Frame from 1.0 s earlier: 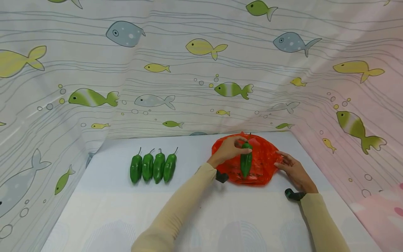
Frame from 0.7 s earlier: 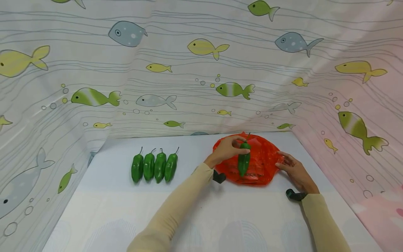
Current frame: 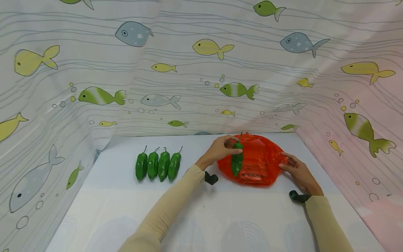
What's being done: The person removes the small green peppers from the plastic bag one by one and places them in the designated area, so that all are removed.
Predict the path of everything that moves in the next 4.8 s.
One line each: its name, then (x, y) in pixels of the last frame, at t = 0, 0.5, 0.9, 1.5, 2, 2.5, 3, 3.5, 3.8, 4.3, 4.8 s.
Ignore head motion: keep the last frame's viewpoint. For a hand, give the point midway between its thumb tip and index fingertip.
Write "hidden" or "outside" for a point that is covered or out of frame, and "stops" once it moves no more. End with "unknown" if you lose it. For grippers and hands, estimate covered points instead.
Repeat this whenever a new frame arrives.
small green pepper: (237, 160) (233, 161) (228, 161) (217, 160) (209, 161) (201, 162) (193, 165) (189, 164) (187, 164) (183, 166) (182, 166)
left hand: (237, 147) (234, 149) (228, 149) (216, 147) (207, 148) (200, 151) (192, 152) (187, 152) (186, 152) (184, 154) (182, 154)

